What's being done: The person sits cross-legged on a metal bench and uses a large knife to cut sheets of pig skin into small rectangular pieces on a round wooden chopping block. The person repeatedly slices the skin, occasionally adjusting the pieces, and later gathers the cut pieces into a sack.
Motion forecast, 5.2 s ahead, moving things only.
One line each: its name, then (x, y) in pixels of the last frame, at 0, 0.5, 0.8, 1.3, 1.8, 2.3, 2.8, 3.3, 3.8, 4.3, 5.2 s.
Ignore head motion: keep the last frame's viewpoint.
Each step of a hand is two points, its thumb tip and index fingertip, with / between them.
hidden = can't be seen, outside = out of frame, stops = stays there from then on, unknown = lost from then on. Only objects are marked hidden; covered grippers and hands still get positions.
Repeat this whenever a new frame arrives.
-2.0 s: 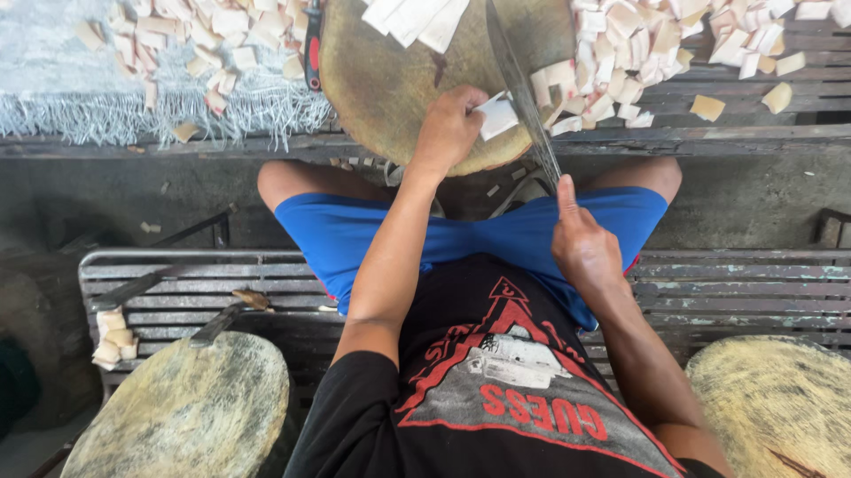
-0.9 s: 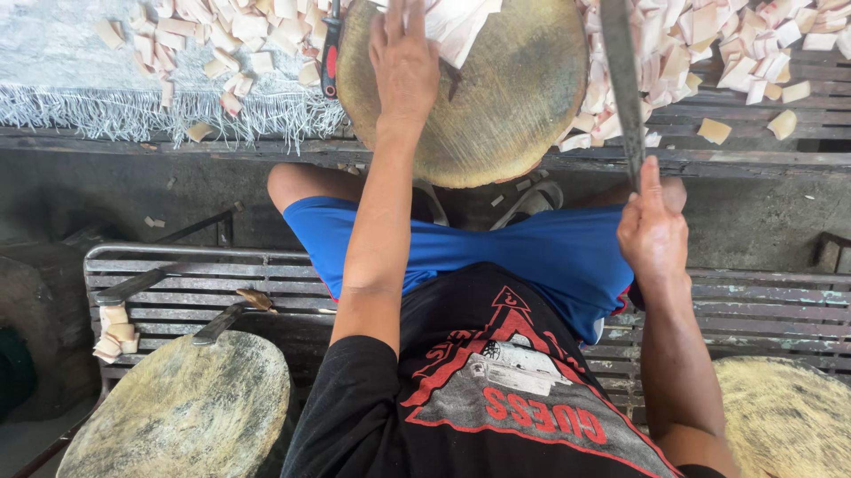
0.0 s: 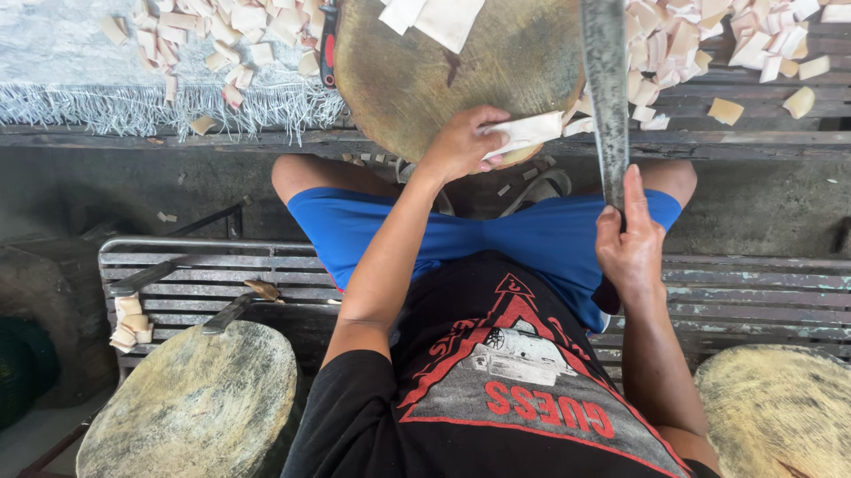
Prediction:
large knife: (608, 96) (597, 97) (647, 86) (642, 88) (601, 91) (528, 136) (499, 156) (618, 80) (628, 90) (720, 91) (643, 95)
pig skin strip: (521, 133) (512, 142) (521, 136) (510, 133) (506, 134) (502, 136) (504, 136) hidden hidden hidden hidden
long pig skin strip: hidden hidden hidden hidden hidden hidden hidden (428, 1) (531, 127) (525, 125) (507, 130)
left hand: (508, 136)/(510, 119) (487, 174)/(478, 137) (508, 166)/(495, 124) (484, 160)/(486, 139) (487, 153)/(488, 149) (484, 151)/(478, 138) (404, 41)/outside (416, 22)/outside (509, 116)/(518, 89) (487, 131)/(486, 124) (482, 131)/(484, 130)
right hand: (612, 207)/(638, 163) (598, 221)/(615, 196) (626, 223)/(661, 191) (616, 222)/(653, 194) (592, 228)/(617, 197) (570, 235)/(568, 197) (579, 256)/(573, 216) (632, 190)/(651, 147) (622, 207)/(651, 164) (657, 215)/(711, 189) (624, 220)/(657, 189)

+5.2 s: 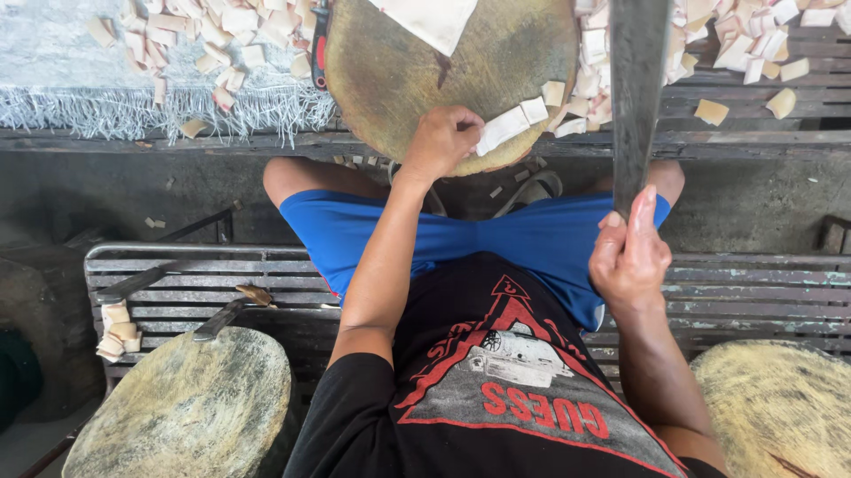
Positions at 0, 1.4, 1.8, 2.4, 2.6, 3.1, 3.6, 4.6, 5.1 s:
large knife: (637, 93) (523, 117) (609, 77) (607, 95) (719, 93) (620, 93) (542, 95) (516, 101) (594, 72)
pig skin strip: hidden hidden hidden (522, 124) (520, 119) (509, 128) (502, 130) (486, 121) hidden
left hand: (478, 130)/(480, 129) (405, 57)/(408, 22) (423, 10)/outside (492, 146)/(505, 115) (495, 149)/(499, 115) (490, 161)/(489, 113) (483, 153)/(478, 132) (432, 119)/(413, 98) unknown
right hand: (620, 217)/(652, 186) (571, 243)/(578, 203) (623, 198)/(641, 157) (610, 212)/(639, 170) (640, 221)/(693, 195) (593, 217)/(614, 188) (578, 226)/(586, 189) (564, 229)/(569, 187) (609, 200)/(626, 159)

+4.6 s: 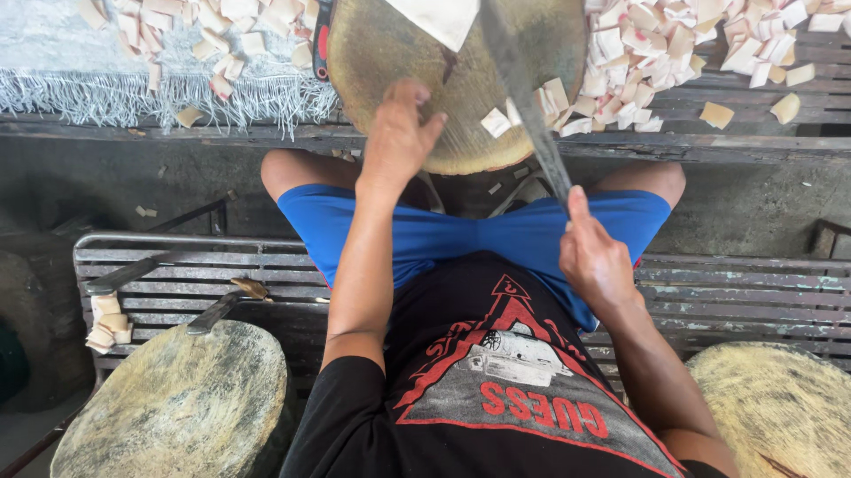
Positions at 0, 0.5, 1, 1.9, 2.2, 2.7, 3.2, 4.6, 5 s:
large knife: (527, 104) (606, 77) (613, 87) (679, 102) (541, 99) (528, 106) (528, 119) (595, 83) (649, 61)
pig skin strip: hidden hidden hidden (529, 115) (529, 117) (494, 133) (493, 135) hidden hidden
large pig skin sheet: (440, 16) (440, 16) (440, 16) (440, 16) (440, 16) (440, 16) (440, 16) (440, 16) outside
right hand: (570, 233)/(578, 191) (615, 206)/(634, 165) (615, 205)/(641, 164) (648, 223)/(690, 193) (584, 226)/(589, 185) (576, 231)/(580, 188) (576, 230)/(577, 188) (610, 206)/(624, 167) (626, 184)/(656, 139)

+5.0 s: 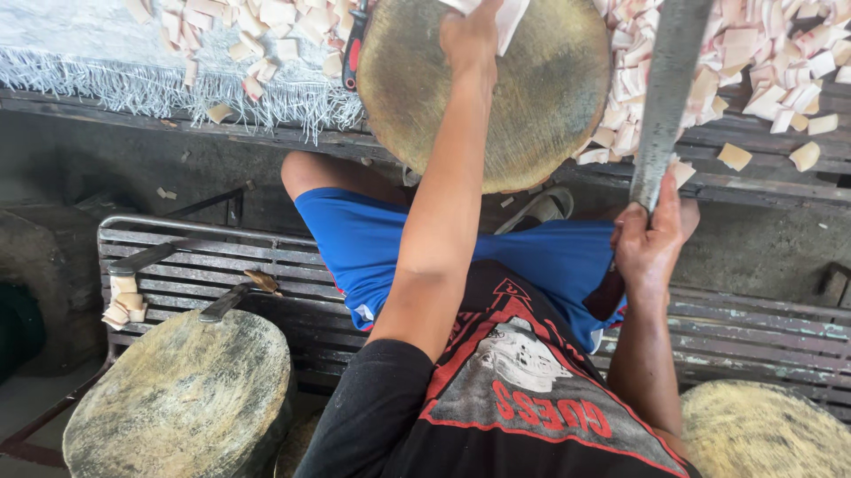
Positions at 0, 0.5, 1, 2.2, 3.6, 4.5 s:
large knife: (669, 90) (696, 101) (700, 109) (542, 131) (550, 128) (550, 114)
large pig skin sheet: (503, 16) (523, 29) (548, 45) (507, 116) (444, 160) (462, 129)
right hand: (638, 210)/(671, 167) (654, 218)/(693, 177) (652, 228)/(694, 187) (597, 254)/(605, 215) (565, 239)/(579, 208) (574, 225)/(591, 181)

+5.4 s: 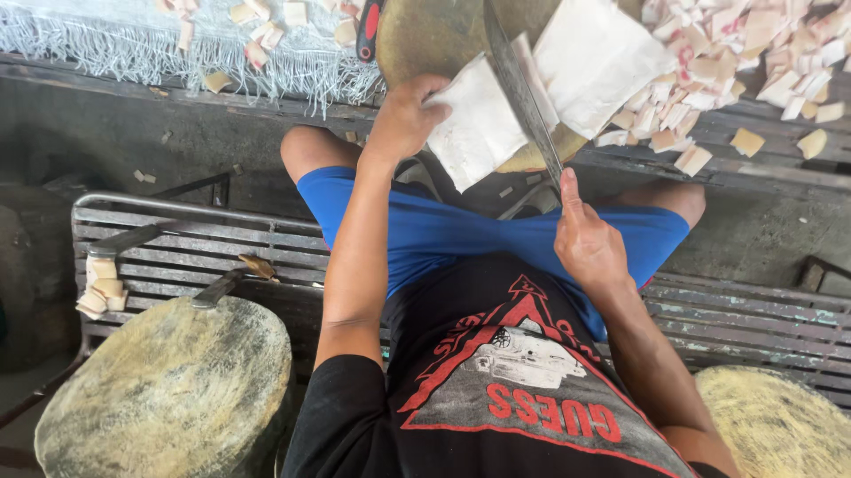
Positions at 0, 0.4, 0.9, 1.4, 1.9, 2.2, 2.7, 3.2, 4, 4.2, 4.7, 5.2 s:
large knife: (521, 93) (535, 84) (710, 96) (540, 81) (487, 93) (751, 164) (515, 94) (552, 88) (664, 97) (656, 97) (672, 102) (675, 108)
large pig skin sheet: (479, 122) (491, 117) (489, 117) (487, 112) (479, 104) (479, 104) (494, 106) (520, 130) hidden hidden hidden hidden
pig skin half sheet: (597, 60) (597, 60) (597, 60) (597, 60) (597, 60) (597, 60) (597, 60) (597, 60) (597, 60) (597, 60) (597, 60) (580, 74)
bunch of pig skin strips: hidden hidden hidden hidden (543, 60) (543, 60) (543, 60) (538, 78) (530, 102) (540, 102) (495, 20) (432, 8)
left hand: (451, 98)/(448, 77) (459, 99)/(450, 80) (452, 101)/(445, 89) (461, 83)/(459, 78) (429, 99)/(418, 86) (423, 104)/(417, 95) (479, 118)/(450, 63) (525, 118)/(526, 87) (498, 130)/(541, 69) (511, 124)/(547, 66) (487, 32)/outside unknown
right hand: (571, 212)/(575, 166) (561, 209)/(575, 166) (614, 220)/(643, 185) (566, 196)/(576, 149) (546, 204)/(548, 160) (624, 221)/(686, 204) (558, 210)/(563, 164) (577, 193)/(594, 147) (633, 210)/(671, 171) (626, 213)/(663, 175) (636, 215)/(675, 177) (638, 220)/(678, 182)

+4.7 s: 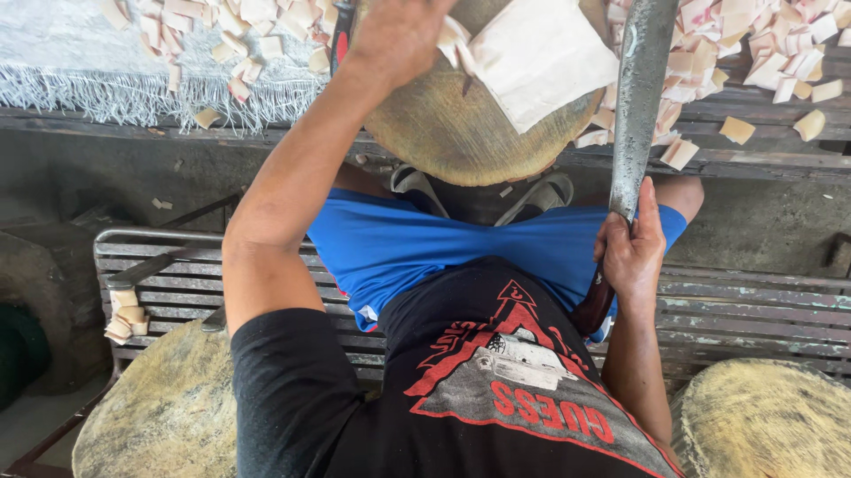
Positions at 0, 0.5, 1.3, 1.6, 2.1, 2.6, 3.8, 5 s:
large knife: (640, 101) (644, 106) (549, 85) (584, 80) (553, 97) (557, 99) (595, 94) (539, 110)
pig skin half sheet: (543, 60) (530, 80) (513, 105) (518, 105) (515, 110) (470, 121) (496, 121) (503, 127)
bunch of pig skin strips: (449, 40) (392, 33) stops
right hand: (615, 216)/(650, 175) (617, 221)/(654, 180) (575, 207)/(589, 161) (603, 200)/(629, 156) (583, 214)/(594, 164) (577, 215)/(595, 170) (608, 197)/(625, 152) (575, 213)/(581, 167)

